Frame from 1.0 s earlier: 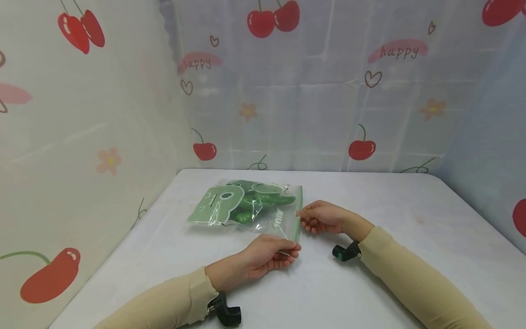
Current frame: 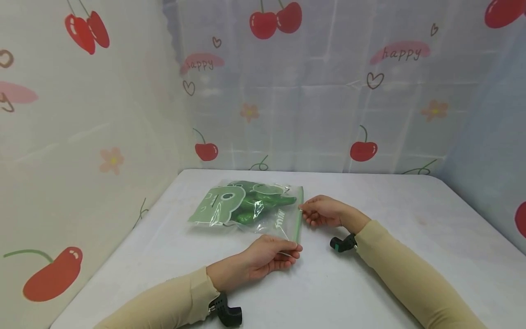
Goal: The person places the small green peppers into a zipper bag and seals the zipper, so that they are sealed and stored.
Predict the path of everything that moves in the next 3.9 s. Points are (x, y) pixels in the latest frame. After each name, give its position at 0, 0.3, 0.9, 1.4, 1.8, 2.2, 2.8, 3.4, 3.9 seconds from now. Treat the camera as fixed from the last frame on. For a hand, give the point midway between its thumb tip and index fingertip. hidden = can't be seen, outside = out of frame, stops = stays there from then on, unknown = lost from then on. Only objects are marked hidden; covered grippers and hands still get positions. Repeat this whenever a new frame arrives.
right hand: (303, 211) (303, 208) (303, 205) (304, 202) (304, 200) (303, 196) (303, 194) (303, 191) (302, 189)

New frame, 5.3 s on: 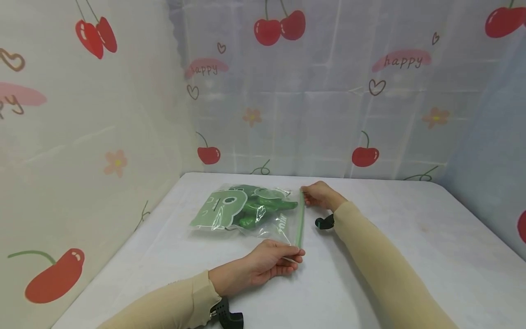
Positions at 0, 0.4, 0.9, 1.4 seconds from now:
left hand: (305, 254) (307, 255) (311, 263) (305, 236)
right hand: (304, 191) (304, 193) (306, 196) (313, 196)

